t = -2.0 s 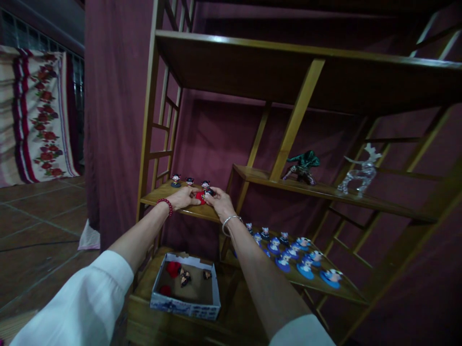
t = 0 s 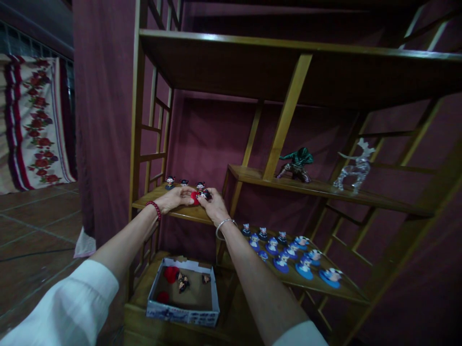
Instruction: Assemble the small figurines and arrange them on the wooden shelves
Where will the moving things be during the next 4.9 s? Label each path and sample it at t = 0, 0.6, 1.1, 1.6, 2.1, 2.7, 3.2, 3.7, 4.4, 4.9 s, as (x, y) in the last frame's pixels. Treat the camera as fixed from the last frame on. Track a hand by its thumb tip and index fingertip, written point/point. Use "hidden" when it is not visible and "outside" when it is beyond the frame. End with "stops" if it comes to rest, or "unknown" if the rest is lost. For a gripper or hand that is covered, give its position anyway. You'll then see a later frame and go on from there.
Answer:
left hand: (196, 203)/(197, 194) (196, 204)/(198, 197) (196, 206)/(199, 198) (195, 202)/(196, 194) (195, 199)/(198, 193) (195, 197)/(200, 197) (195, 196)/(197, 201) (196, 196)/(196, 203) (195, 194)/(195, 203) (196, 198)/(199, 199)

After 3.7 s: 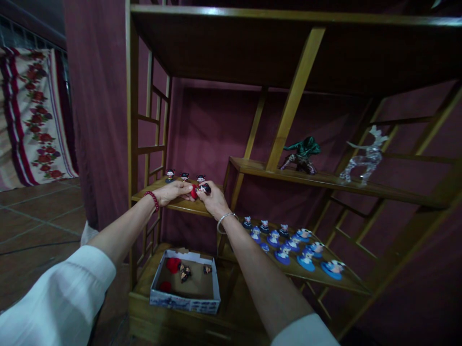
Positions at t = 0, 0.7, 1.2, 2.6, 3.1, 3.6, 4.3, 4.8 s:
right hand: (200, 192)/(199, 187) (199, 192)/(198, 188) (200, 193)/(198, 188) (200, 193)/(199, 188) (200, 191)/(201, 181) (199, 191)/(201, 183) (198, 189)/(201, 177) (195, 190)/(196, 180)

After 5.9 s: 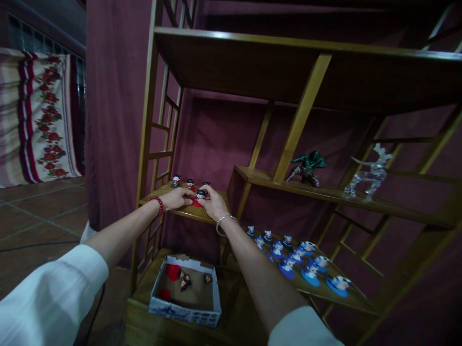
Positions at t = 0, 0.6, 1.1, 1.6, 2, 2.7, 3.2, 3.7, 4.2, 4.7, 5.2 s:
small black-haired doll figurine: (201, 195) (198, 196) (201, 196) (203, 195) (203, 194) (211, 204) (226, 255) (225, 268) (221, 265) (217, 264) (217, 276)
round red figurine base: (197, 203) (196, 202) (197, 204) (196, 203) (196, 202) (198, 215) (203, 262) (204, 281) (202, 273) (201, 270) (201, 278)
left hand: (195, 204)/(198, 201) (193, 200)/(196, 201) (192, 200)/(196, 200) (192, 200)/(196, 199) (201, 207)/(193, 208) (202, 221)/(197, 205) (209, 281)/(204, 238) (202, 304)/(204, 248) (201, 292)/(203, 251) (201, 284)/(203, 248) (199, 287)/(208, 260)
right hand: (199, 201)/(198, 193) (199, 201)/(196, 192) (199, 199)/(198, 189) (201, 197)/(202, 189) (201, 198)/(201, 191) (207, 208)/(212, 196) (222, 269)/(219, 233) (223, 288)/(214, 245) (217, 278)/(211, 251) (215, 272)/(206, 257) (215, 282)/(205, 274)

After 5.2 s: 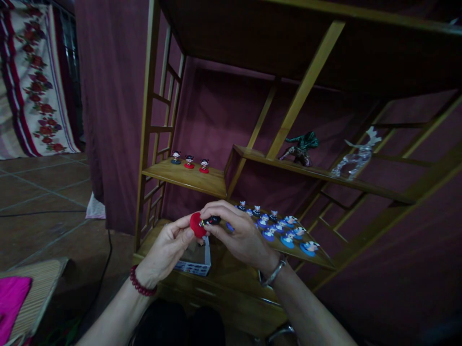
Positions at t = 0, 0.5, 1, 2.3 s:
small black-haired doll figurine: (210, 221) (211, 220) (208, 215) (196, 205)
round red figurine base: (197, 225) (197, 226) (197, 222) (191, 217)
left hand: (196, 230)/(204, 214) (199, 232)/(204, 214) (201, 233)/(198, 210) (191, 221)/(193, 200)
right hand: (209, 225)/(201, 219) (210, 225)/(201, 216) (206, 222)/(198, 209) (197, 218)/(200, 191)

